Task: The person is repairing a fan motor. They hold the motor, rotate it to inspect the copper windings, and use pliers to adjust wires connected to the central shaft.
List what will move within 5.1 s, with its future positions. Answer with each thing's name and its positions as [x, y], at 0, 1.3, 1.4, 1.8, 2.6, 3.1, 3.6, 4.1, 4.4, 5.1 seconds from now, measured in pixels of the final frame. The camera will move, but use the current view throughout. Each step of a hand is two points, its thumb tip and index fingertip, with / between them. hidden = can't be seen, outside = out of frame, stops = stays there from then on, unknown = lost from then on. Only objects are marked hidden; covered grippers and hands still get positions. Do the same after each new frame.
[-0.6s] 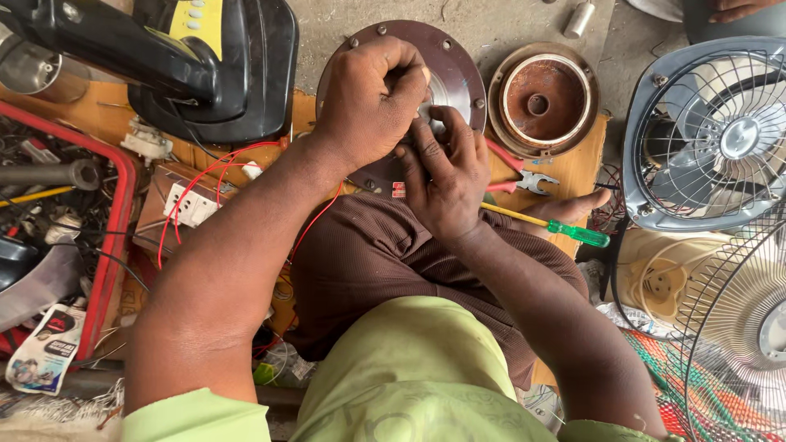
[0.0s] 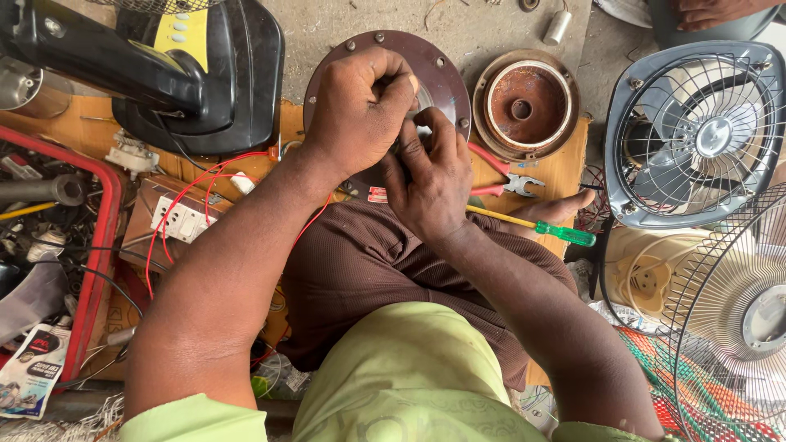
round maroon fan motor with central shaft: [387, 117] [383, 108] [384, 114] [377, 120] [372, 121] [372, 125] [373, 128] [367, 129] stops
left hand: [410, 78]/[409, 91] [408, 55]/[417, 54] [372, 55]/[383, 43] [391, 118]/[377, 100] [385, 125]/[362, 120] [386, 135]/[364, 123] stops
right hand: [382, 156]/[400, 114] [393, 158]/[394, 115] [413, 137]/[412, 101] [398, 96]/[396, 95] [403, 99]/[396, 83] [409, 122]/[395, 113] [402, 125]/[394, 118] [393, 112]/[385, 98] [393, 116]/[387, 109] [388, 125]/[380, 103]

